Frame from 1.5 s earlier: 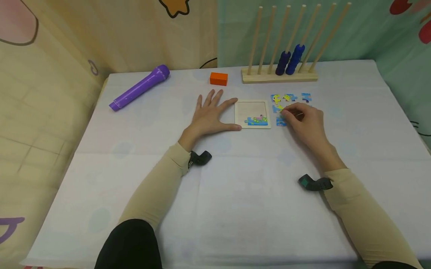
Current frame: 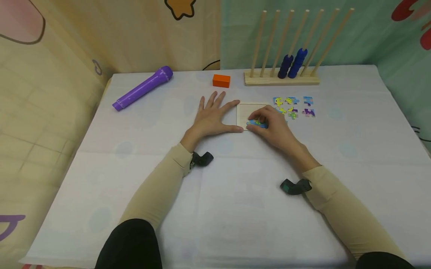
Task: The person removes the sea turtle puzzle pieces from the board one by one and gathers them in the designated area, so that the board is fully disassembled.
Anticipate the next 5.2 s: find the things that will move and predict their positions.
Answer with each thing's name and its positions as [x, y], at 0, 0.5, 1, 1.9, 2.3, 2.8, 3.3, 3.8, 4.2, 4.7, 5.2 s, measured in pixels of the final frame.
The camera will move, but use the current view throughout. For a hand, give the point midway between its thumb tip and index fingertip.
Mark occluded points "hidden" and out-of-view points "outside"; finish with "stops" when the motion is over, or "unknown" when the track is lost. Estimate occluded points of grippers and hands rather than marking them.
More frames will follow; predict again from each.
blue and green jigsaw piece: [253, 123] [253, 122] [252, 122] [289, 117] [299, 124] stops
right hand: [248, 122] [248, 122] [251, 119] [292, 110] [301, 115] [304, 114] [302, 112] [287, 115] [267, 117] [259, 122] [259, 120]

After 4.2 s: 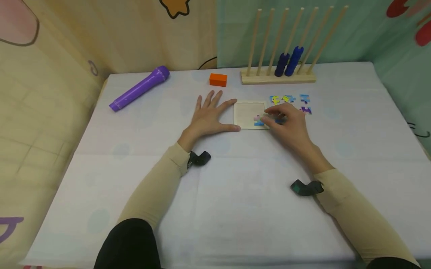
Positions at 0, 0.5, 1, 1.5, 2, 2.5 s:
blue, green and pink jigsaw piece: [259, 121] [261, 121] [260, 120] [261, 120] [261, 120] [293, 112]
right hand: [264, 115] [255, 120] [256, 118] [257, 120] [259, 115] [290, 108]

